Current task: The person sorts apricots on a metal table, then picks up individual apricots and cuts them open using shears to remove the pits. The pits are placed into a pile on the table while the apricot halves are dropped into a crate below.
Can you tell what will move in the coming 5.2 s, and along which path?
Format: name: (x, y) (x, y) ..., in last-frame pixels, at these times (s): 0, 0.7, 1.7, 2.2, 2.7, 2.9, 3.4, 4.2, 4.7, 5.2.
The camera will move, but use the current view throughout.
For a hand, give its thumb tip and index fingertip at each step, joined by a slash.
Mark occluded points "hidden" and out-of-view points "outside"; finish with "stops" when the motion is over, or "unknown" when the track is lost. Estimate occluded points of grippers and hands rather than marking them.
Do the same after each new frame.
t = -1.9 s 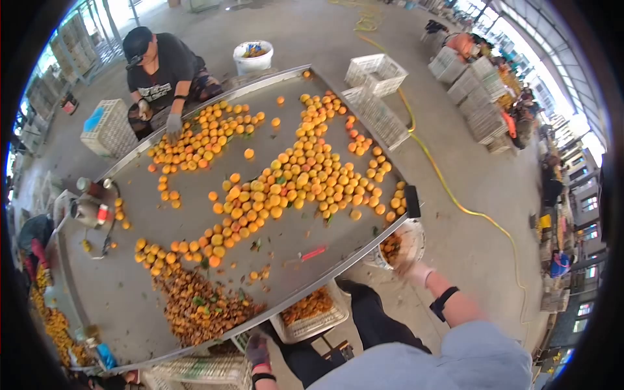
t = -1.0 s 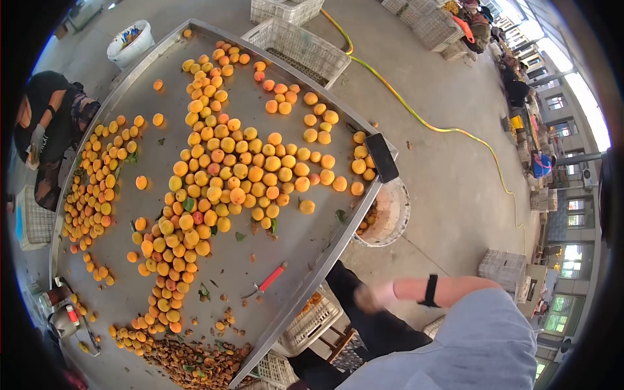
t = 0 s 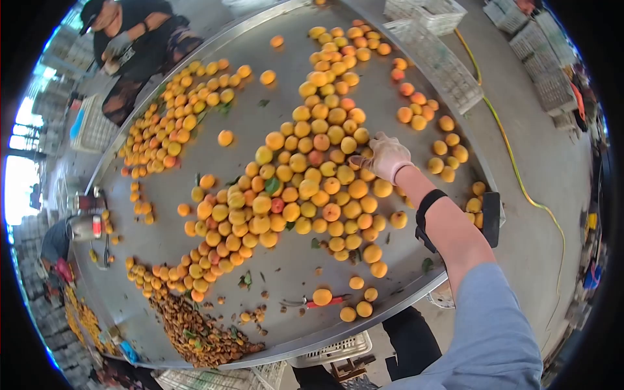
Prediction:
red-handled curved pitting knife: (315, 304) (315, 304) (318, 322) (326, 317) (403, 358) (420, 343) (325, 381) (270, 354) (271, 351) (278, 352)
orange apricot: hidden hidden (247, 342) (247, 342) (247, 342) (247, 342) (247, 340) (245, 353) (254, 358) (263, 364)
left hand: (317, 381)/(306, 376) outside (322, 353)/(324, 349) (316, 353)/(317, 346) outside outside/(257, 386) (250, 347)/(241, 340) (236, 365)/(245, 351) (247, 371)/(251, 356) (269, 376)/(261, 363)
right hand: (359, 157)/(372, 146) (222, 235)/(227, 211) (327, 320)/(318, 315) (328, 334)/(328, 334) (394, 376)/(390, 371) (411, 360)/(413, 353) outside (268, 372)/(265, 365) (269, 369)/(272, 361) (277, 369)/(274, 361)

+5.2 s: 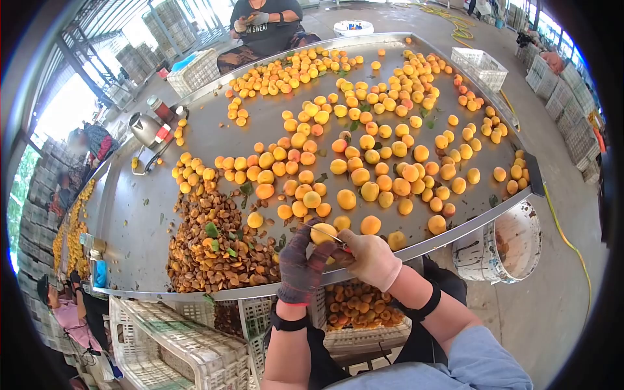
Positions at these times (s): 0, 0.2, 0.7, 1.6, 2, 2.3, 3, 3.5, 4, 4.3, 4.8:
red-handled curved pitting knife: (339, 243) (343, 244) (343, 245) (346, 241) (345, 239) (347, 244) (346, 242) (351, 243) (373, 221) (414, 194) (460, 178)
orange apricot: (323, 234) (326, 236) (328, 235) (329, 234) (329, 234) (329, 236) (328, 235) (331, 236) (308, 230) (312, 229) (313, 230)
left hand: (330, 241)/(323, 226) (335, 245)/(320, 224) (335, 247)/(324, 226) (333, 242)/(331, 220) (337, 241)/(332, 222) (338, 244)/(329, 221) (340, 244)/(326, 220) (346, 245)/(321, 218) (318, 232)/(304, 215) (315, 232)/(308, 217) (313, 230)/(310, 215)
right hand: (336, 254)/(338, 237) (337, 259)/(338, 240) (337, 259)/(336, 238) (335, 256)/(328, 245) (337, 255)/(333, 245) (337, 258)/(334, 249) (335, 253)/(333, 244) (334, 251)/(329, 247) (358, 234)/(352, 227) (397, 198)/(390, 193) (443, 172)/(436, 168)

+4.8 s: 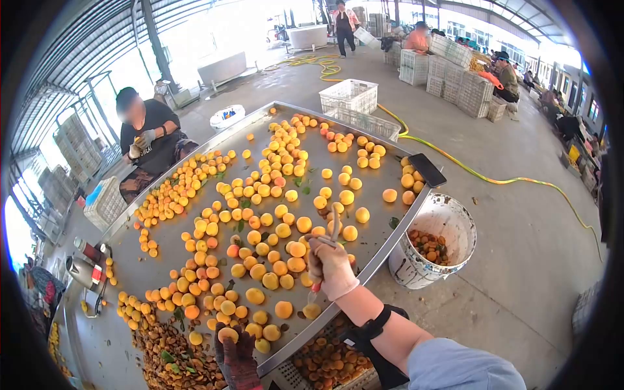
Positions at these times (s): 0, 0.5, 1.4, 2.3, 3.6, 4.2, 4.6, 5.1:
red-handled curved pitting knife: (330, 242) (351, 234) (264, 340) (270, 339) (264, 339) (264, 306) (274, 311) (284, 300)
orange apricot: (228, 335) (235, 333) (236, 333) (249, 334) (218, 332) (237, 329) (236, 339) (271, 337)
left hand: (223, 339)/(220, 326) (232, 339)/(222, 321) (231, 341)/(228, 325) (258, 340)/(237, 326) (222, 336)/(213, 322) (246, 335)/(232, 318) (213, 338)/(233, 323) (245, 328)/(270, 326)
right hand: (309, 247)/(304, 245) (335, 232)/(332, 226) (264, 348)/(256, 342) (264, 351)/(254, 346) (263, 348)/(253, 344) (250, 316)/(254, 324) (264, 324)/(257, 319) (258, 298)/(252, 291)

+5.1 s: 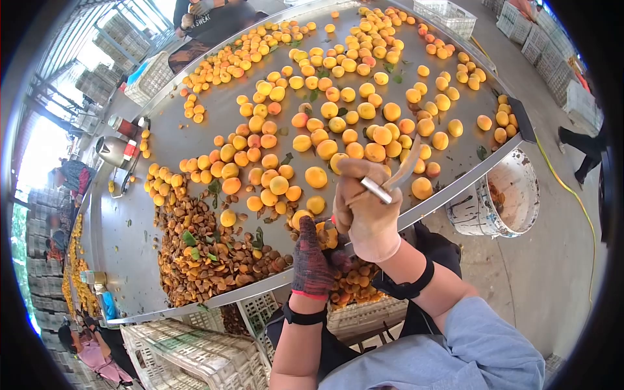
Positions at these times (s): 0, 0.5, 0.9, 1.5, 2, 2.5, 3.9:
red-handled curved pitting knife: (380, 189) (324, 160) (265, 163) (235, 261) (241, 250) (320, 179) (316, 232)
orange apricot: (325, 235) (310, 243) (253, 243) (239, 244) (241, 245) (332, 304) hidden
yellow apricot: (326, 227) (326, 227) (326, 227) (326, 227) (326, 227) (326, 227) (303, 217)
left hand: (301, 217)/(330, 220) (292, 222)/(314, 226) (231, 234)/(256, 232) (216, 244)/(233, 235) (218, 243)/(240, 234) (278, 256)/(280, 247) (298, 235)/(282, 204)
right hand: (345, 177)/(338, 166) (303, 166)/(299, 159) (250, 182)/(244, 179) (236, 264)/(223, 250) (240, 256)/(238, 248) (297, 195)/(301, 186) (319, 240)/(310, 232)

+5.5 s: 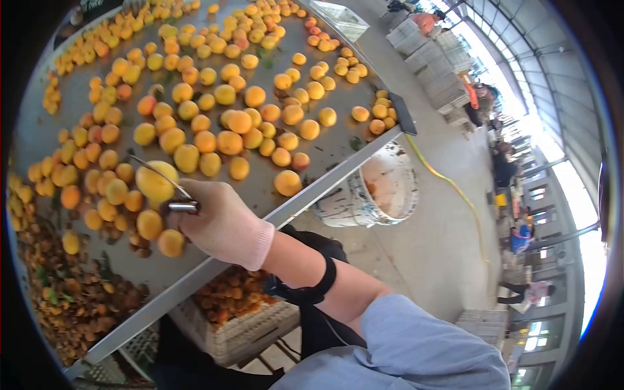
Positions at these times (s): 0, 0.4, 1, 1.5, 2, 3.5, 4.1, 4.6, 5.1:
red-handled curved pitting knife: hidden (187, 210) (175, 241) (173, 237) (168, 254) (169, 238) (237, 138) (270, 135) (221, 155)
yellow apricot: hidden (156, 191) (141, 229) (138, 238) (118, 235) (154, 263) (131, 226) (184, 226) (172, 234)

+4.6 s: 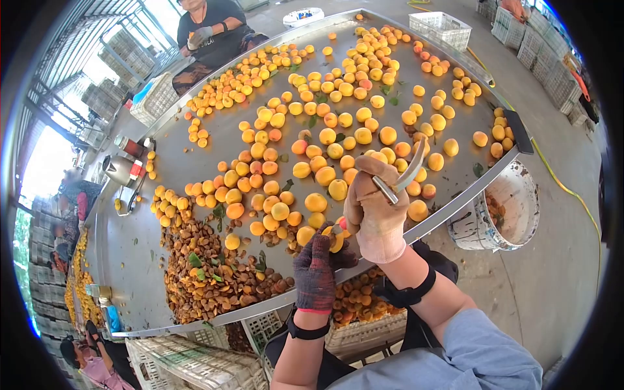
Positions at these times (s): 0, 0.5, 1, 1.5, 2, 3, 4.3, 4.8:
red-handled curved pitting knife: (387, 189) (361, 193) (318, 232) (327, 234) (353, 245) (348, 229) (331, 250) (334, 248)
yellow apricot: (333, 240) (325, 244) (305, 236) (314, 237) (342, 291) hidden hidden hidden
yellow-orange apricot: hidden hidden hidden hidden (299, 242) (289, 234) (312, 247) (314, 248)
left hand: (317, 237)/(331, 228) (306, 234)/(324, 233) (285, 231)/(297, 225) (309, 239)/(314, 230) (252, 250)/(244, 238) (296, 246)/(287, 217) (330, 253)/(300, 226) (330, 254)/(306, 226)
right hand: (363, 173)/(358, 159) (353, 172)/(351, 161) (308, 248)/(302, 227) (317, 249)/(308, 228) (343, 248)/(329, 246) (340, 245)/(329, 243) (320, 259)/(316, 254) (319, 266)/(314, 258)

